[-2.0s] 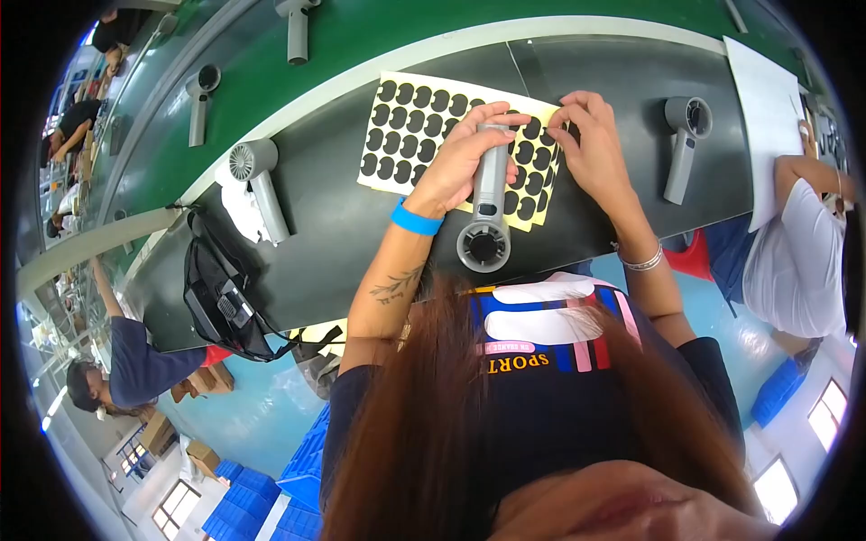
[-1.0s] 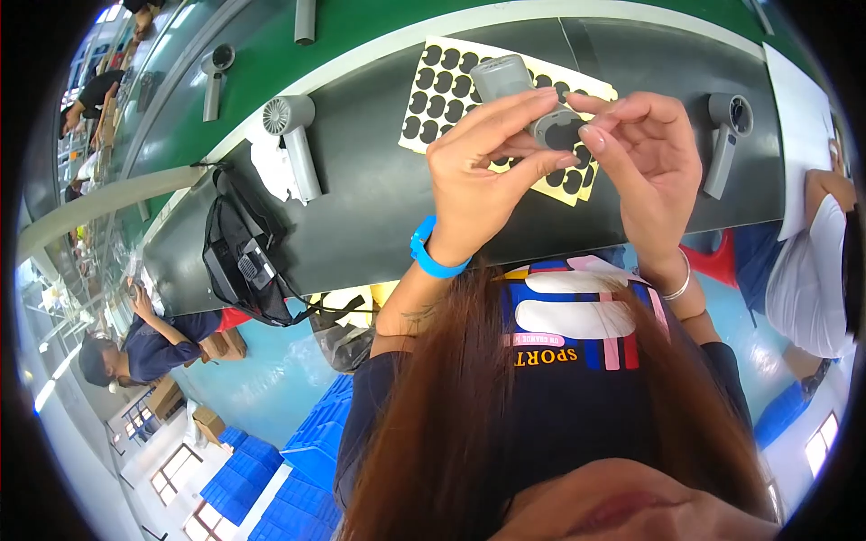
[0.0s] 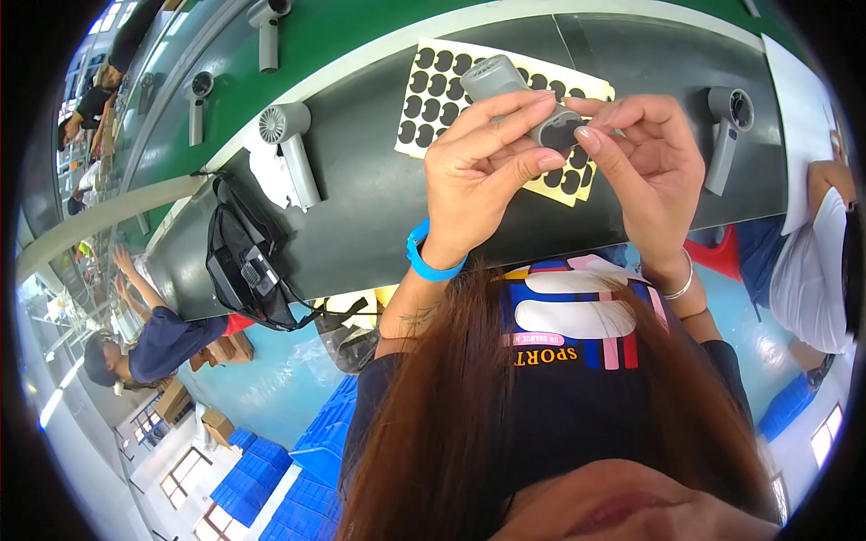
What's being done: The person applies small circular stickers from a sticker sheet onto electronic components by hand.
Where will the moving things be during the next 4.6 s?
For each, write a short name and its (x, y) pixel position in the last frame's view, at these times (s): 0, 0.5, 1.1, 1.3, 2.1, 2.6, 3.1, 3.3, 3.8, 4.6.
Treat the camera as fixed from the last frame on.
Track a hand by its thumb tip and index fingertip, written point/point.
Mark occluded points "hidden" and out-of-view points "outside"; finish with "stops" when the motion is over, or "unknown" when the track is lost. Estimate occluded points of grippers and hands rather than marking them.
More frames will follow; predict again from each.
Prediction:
gray handheld fan: (524, 103) (524, 107) (516, 118) (467, 103) outside outside outside stops
gray handheld fan: hidden hidden outside outside outside outside (460, 55) (395, 92) (524, 90) (522, 83)
black round sticker: (560, 131) (561, 138) (547, 157) hidden hidden hidden hidden hidden hidden hidden
black round sticker: hidden hidden hidden hidden hidden hidden hidden hidden (580, 125) (668, 183)
left hand: (549, 160)/(546, 104) (551, 162)/(548, 112) (546, 163)/(546, 115) (525, 160)/(527, 131) (263, 72)/(247, 66) (453, 44)/outside (428, 129)/(401, 88) (380, 135)/(378, 101) (548, 86)/(561, 89) (569, 146)/(532, 92)
right hand: (587, 140)/(606, 114) (583, 140)/(602, 114) (579, 92)/(541, 80) (509, 95)/(479, 95) outside outside (547, 81)/(507, 62) (604, 83)/(601, 65) (579, 126)/(590, 118) (683, 186)/(692, 165)

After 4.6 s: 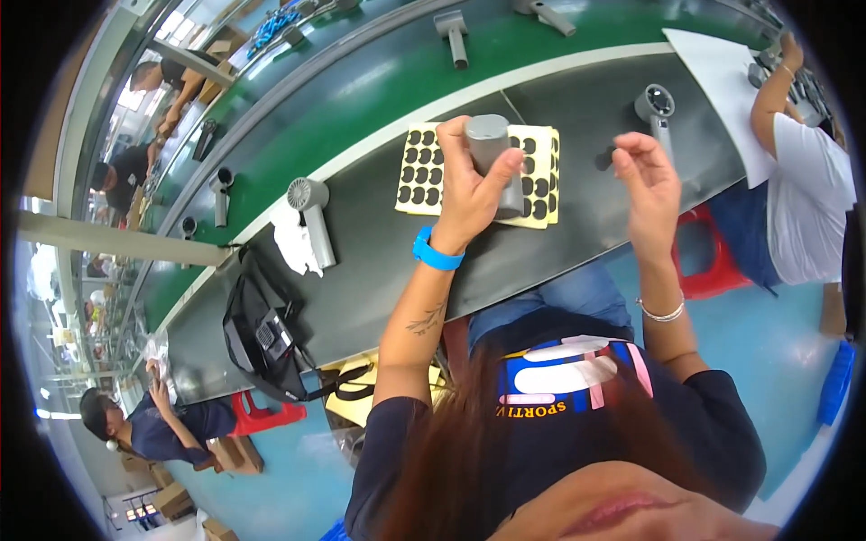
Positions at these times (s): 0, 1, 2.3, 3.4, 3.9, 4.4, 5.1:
gray handheld fan: (495, 162) (505, 200) (517, 205) hidden (520, 200) (523, 198) (496, 191)
black round sticker: (605, 160) (561, 225) (547, 228) (546, 225) (550, 226) (550, 228) (501, 210)
left hand: (516, 151)/(484, 126) (512, 226)/(511, 195) (535, 247)/(533, 203) unknown
right hand: (614, 154)/(616, 137) (571, 224)/(580, 195) (566, 225)/(583, 189) (564, 224)/(584, 192) (567, 224)/(585, 197) (564, 223)/(577, 193) (566, 189)/(563, 172)

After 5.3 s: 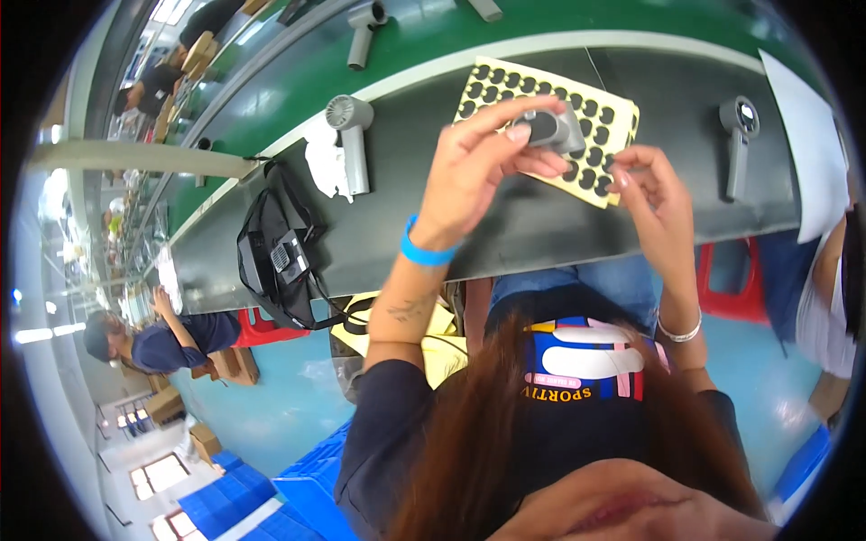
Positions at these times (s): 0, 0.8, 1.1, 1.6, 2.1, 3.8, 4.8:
gray handheld fan: (552, 130) (343, 48) stops
gray handheld fan: (484, 8) (440, 4) (433, 3) outside (589, 143) (606, 151) (632, 155)
black round sticker: hidden hidden hidden (606, 162) (609, 174) (611, 188) (614, 195)
left hand: (523, 126)/(551, 103) outside (441, 7)/(414, 22) outside (585, 157)/(587, 113) (592, 208)/(590, 165) (598, 215)/(594, 173)
right hand: (618, 173)/(616, 159) (633, 162)/(635, 154) (624, 133)/(624, 124) (604, 168)/(612, 155) (620, 173)/(626, 169) (623, 196)/(654, 166) (629, 193)/(655, 162)

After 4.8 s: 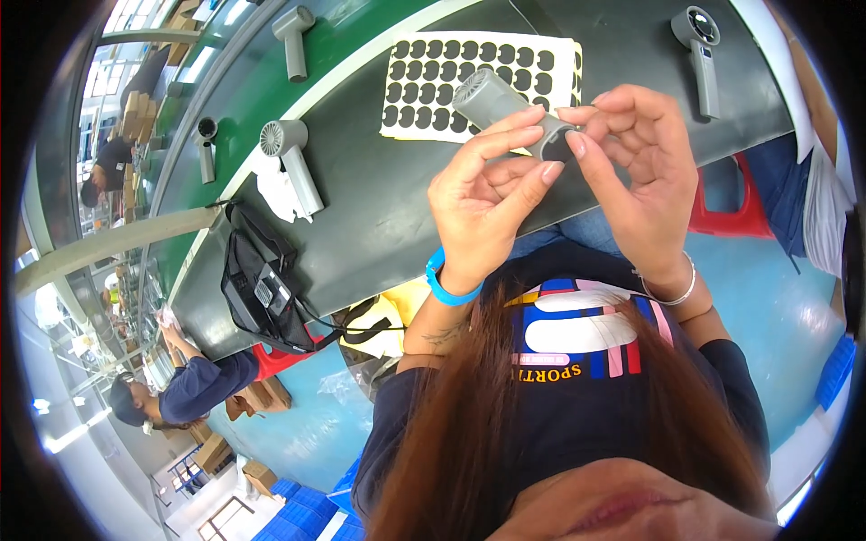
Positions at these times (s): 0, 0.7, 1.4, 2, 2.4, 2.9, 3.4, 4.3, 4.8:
gray handheld fan: (517, 115) (413, 129) outside outside stops
gray handheld fan: (701, 60) (701, 60) (701, 60) (701, 60) (701, 60) (701, 60) (711, 41) (506, 108) (512, 109)
black round sticker: (560, 147) (542, 145) hidden hidden hidden hidden hidden hidden hidden
black round sticker: hidden hidden hidden (555, 142) (560, 134) (642, 175) (695, 206) (549, 134) (554, 137)
left hand: (550, 174)/(532, 129) (527, 175)/(516, 134) (315, 109)/(313, 95) (533, 141)/(538, 76) (550, 151)/(545, 75) (587, 141)/(571, 66) (693, 58)/(670, 33) (546, 162)/(533, 101) (545, 164)/(536, 108)
right hand: (577, 142)/(598, 98) (535, 150)/(521, 94) outside (580, 112)/(575, 101) (568, 130)/(570, 120) (649, 178)/(656, 171) (704, 213)/(712, 209) (577, 128)/(597, 77) (579, 133)/(606, 86)

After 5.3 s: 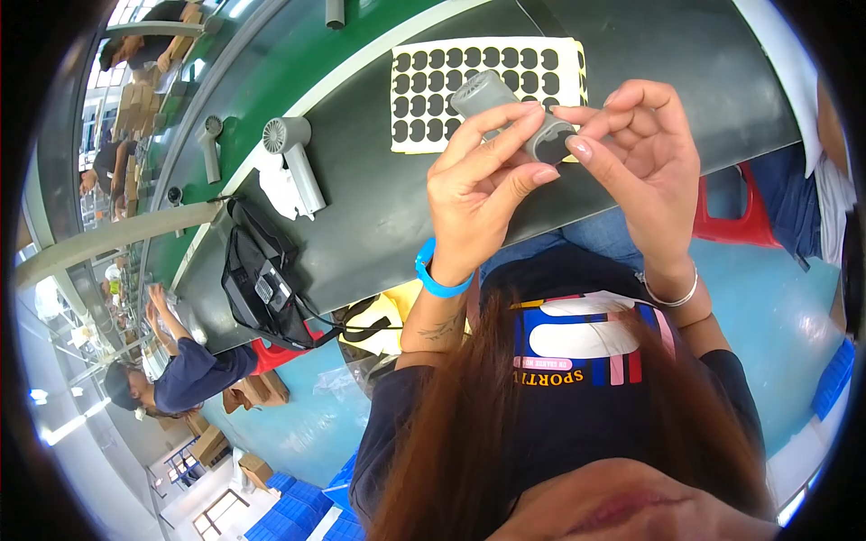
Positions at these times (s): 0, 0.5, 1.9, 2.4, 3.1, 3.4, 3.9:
gray handheld fan: (516, 115) (518, 113) (519, 119) (519, 119) (450, 132) (353, 135) outside
left hand: (546, 170)/(539, 114) (548, 168)/(539, 115) (537, 162)/(543, 125) (542, 165)/(545, 127) (499, 155)/(493, 126) (428, 147)/(426, 123) (335, 203)/(310, 197)
right hand: (580, 144)/(606, 96) (577, 143)/(602, 97) (577, 150)/(604, 101) (578, 148)/(613, 94) (492, 146)/(460, 118) (457, 124)/(411, 117) outside

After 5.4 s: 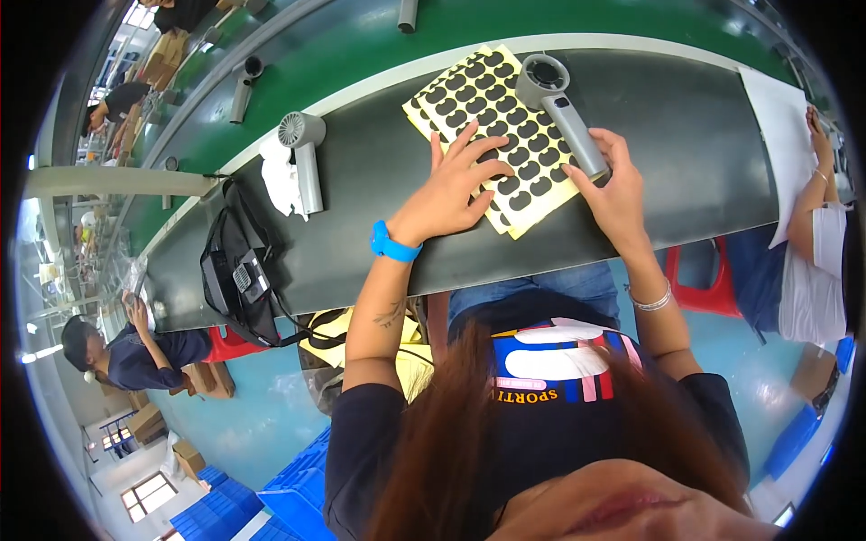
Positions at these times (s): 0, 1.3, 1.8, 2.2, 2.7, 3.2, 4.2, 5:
gray handheld fan: (563, 115) (506, 134) (509, 125) (499, 156) (493, 140) (507, 152) stops
black round sticker: hidden (564, 172) (556, 192) (580, 185) (557, 189) (538, 185) stops
left hand: (486, 194)/(508, 180) (515, 173)/(520, 156) (496, 147)/(508, 113) (518, 181)/(504, 147) (512, 184)/(501, 138) (530, 204)/(526, 150) stops
right hand: (570, 166)/(592, 135) (576, 173)/(579, 167) (571, 188)/(573, 182) (599, 182)/(610, 162) (578, 189)/(585, 168) (560, 184)/(574, 154) stops

